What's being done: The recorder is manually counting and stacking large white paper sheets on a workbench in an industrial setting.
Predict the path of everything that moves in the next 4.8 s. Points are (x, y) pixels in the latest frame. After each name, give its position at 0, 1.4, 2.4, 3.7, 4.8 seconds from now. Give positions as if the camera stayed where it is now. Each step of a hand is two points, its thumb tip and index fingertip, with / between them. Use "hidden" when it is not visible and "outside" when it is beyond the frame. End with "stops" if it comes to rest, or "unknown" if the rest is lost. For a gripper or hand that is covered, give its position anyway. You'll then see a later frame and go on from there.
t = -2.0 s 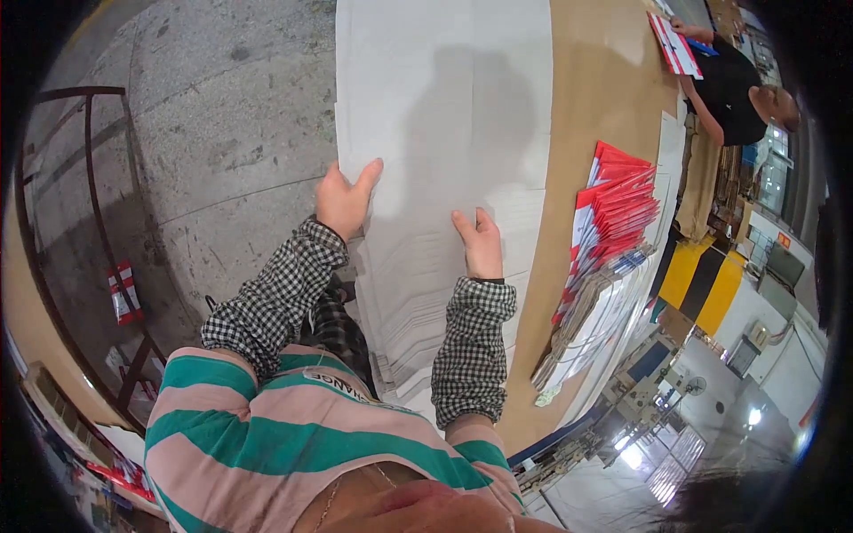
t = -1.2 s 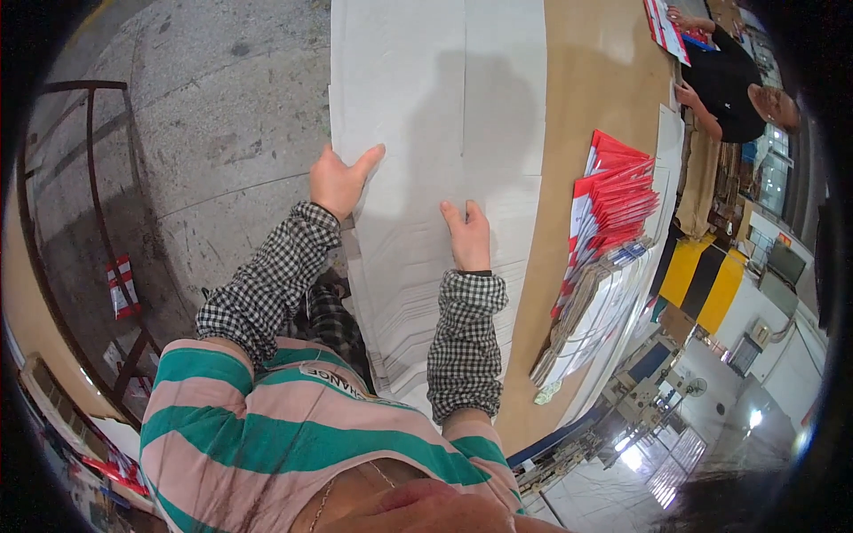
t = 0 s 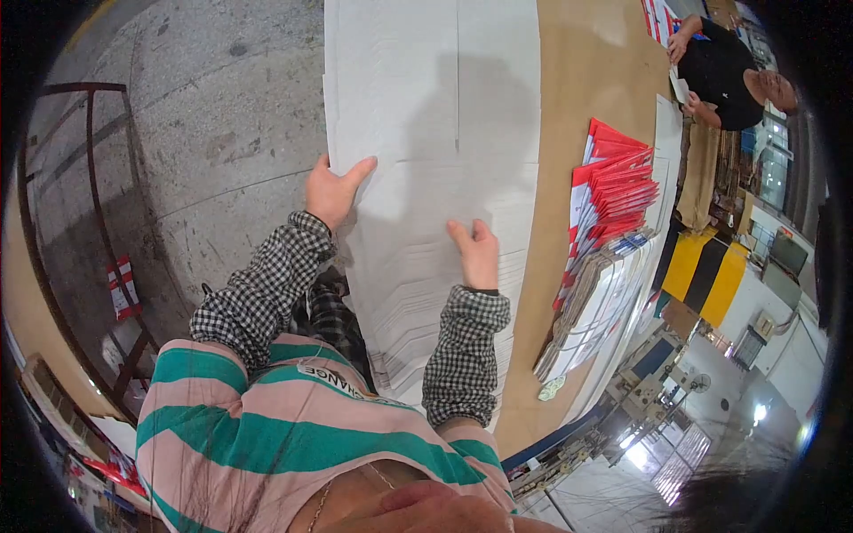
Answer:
stack of white die-cut paper sheets: (403, 256) (399, 266) (398, 270) (400, 285) (399, 294)
left hand: (370, 162)/(347, 156) (367, 172)/(351, 166) (374, 174)/(344, 161) (372, 197)/(351, 185) (373, 210)/(354, 196)
right hand: (448, 223)/(455, 229) (440, 218)/(457, 234) (443, 218)/(461, 240) (444, 233)/(454, 253) (441, 241)/(452, 259)

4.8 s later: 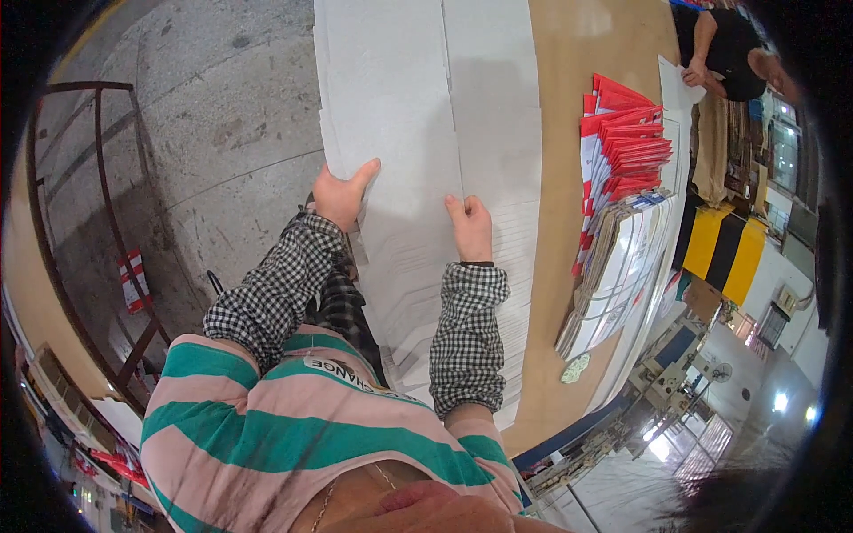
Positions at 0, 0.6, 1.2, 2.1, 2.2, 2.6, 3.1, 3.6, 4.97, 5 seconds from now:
stack of white die-cut paper sheets: (405, 253) (408, 246) (410, 256) (408, 264) (408, 264) (408, 265) (411, 279) (410, 288) stops
left hand: (373, 163)/(355, 154) (374, 149)/(350, 141) (372, 167)/(369, 165) (375, 175)/(360, 169) (376, 176)/(359, 170) (379, 177)/(358, 171) (378, 194)/(363, 188) (383, 208)/(358, 192) (387, 207)/(367, 190) (387, 207)/(367, 189)
right hand: (448, 195)/(461, 217) (448, 182)/(463, 202) (454, 201)/(466, 220) (449, 211)/(467, 231) (449, 210)/(468, 232) (454, 214)/(463, 227) (456, 229)/(464, 235) (453, 243)/(462, 258) stops

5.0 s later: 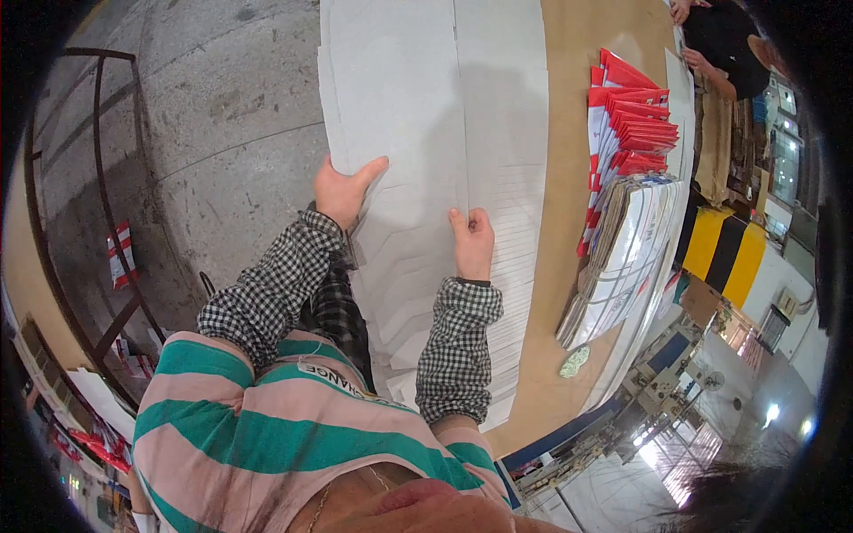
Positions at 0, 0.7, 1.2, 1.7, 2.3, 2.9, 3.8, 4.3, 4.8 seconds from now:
stack of white die-cut paper sheets: (407, 259) (406, 265) (405, 266) (407, 266) (413, 277) (408, 276) (413, 280) (414, 277) (415, 290)
right hand: (454, 211)/(464, 226) (454, 218)/(466, 225) (452, 219)/(461, 232) (451, 221)/(463, 237) (480, 243)/(488, 252) (452, 219)/(462, 235) (459, 230)/(472, 249) (458, 230)/(472, 248) (456, 239)/(461, 251)

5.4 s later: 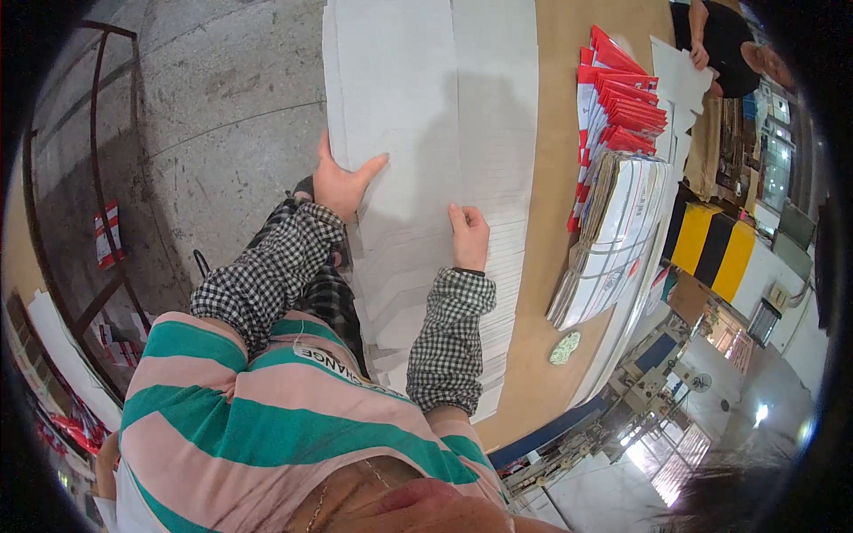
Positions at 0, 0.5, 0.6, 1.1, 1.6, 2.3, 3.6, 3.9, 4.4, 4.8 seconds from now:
stack of white die-cut paper sheets: (404, 257) (404, 261) (403, 262) (402, 270) (401, 277) (402, 273) (404, 279) stops
left hand: (381, 158)/(333, 133) (380, 160)/(331, 132) (379, 161)/(328, 133) (379, 175)/(339, 147) (373, 185)/(330, 159) (381, 185)/(344, 168) (383, 188)/(331, 159) (387, 195)/(334, 160) unknown
right hand: (448, 204)/(456, 222) (450, 210)/(456, 227) (450, 211)/(456, 228) (448, 219)/(453, 235) (448, 221)/(451, 228) (448, 226)/(457, 239) (445, 232)/(454, 242) (446, 237)/(455, 252) stops

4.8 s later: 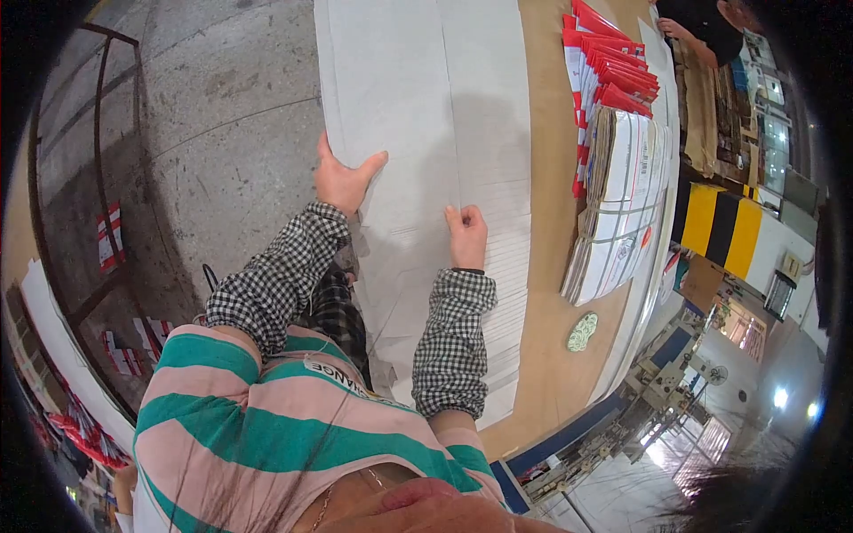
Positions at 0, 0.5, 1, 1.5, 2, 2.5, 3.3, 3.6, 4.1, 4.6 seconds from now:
stack of white die-cut paper sheets: (404, 253) (403, 265) (410, 270) (405, 266) (412, 276) (391, 277) (388, 268) (387, 270) (405, 285) (397, 281)
left hand: (382, 158)/(326, 132) (383, 170)/(331, 148) (381, 172)/(340, 154) (381, 171)/(340, 155) (357, 188)/(306, 149) (359, 215)/(356, 206) (362, 193)/(361, 178) (364, 195)/(363, 180) (381, 217)/(374, 208) (371, 203)/(364, 197)
right hand: (449, 205)/(458, 223) (437, 252)/(450, 254) (471, 229)/(480, 229) (446, 203)/(455, 213) (490, 211)/(467, 229) (479, 233)/(473, 229) (509, 320)/(511, 325) (505, 321)/(510, 326) (497, 336)/(511, 340) (494, 336)/(513, 338)

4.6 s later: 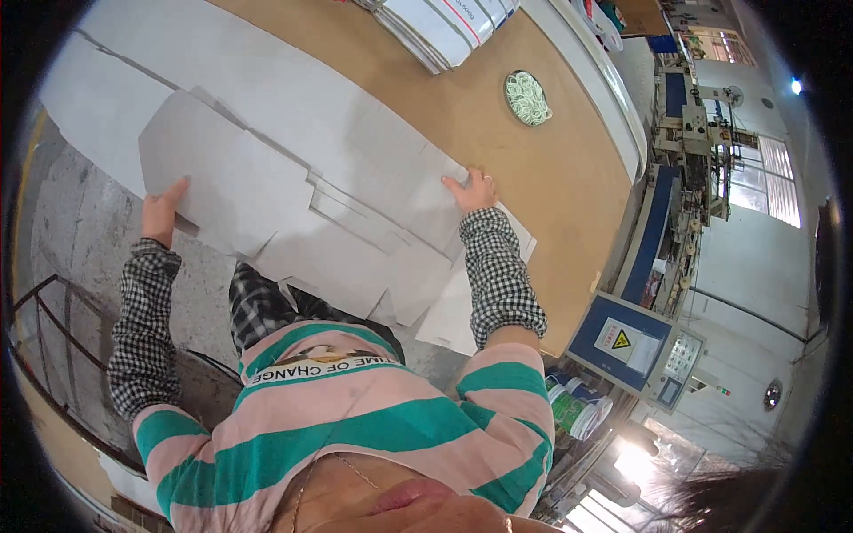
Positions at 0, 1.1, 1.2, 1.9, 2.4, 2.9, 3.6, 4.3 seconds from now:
stack of white die-cut paper sheets: (271, 211) (282, 217) (277, 215) (283, 216) (281, 218) (278, 222) (284, 223) (294, 225)
left hand: (177, 177)/(183, 180) (203, 185)/(184, 180) (182, 174)/(179, 176) (193, 185)/(179, 184) (183, 178)/(178, 176) (173, 179)/(171, 178) (183, 184)/(176, 184) (189, 185)/(181, 187)
right hand: (444, 181)/(472, 168) (453, 188)/(481, 178) (453, 185)/(481, 175) (459, 191)/(485, 181) (462, 194)/(487, 185) (462, 194)/(487, 183) (468, 199)/(491, 189) (465, 206)/(489, 202)

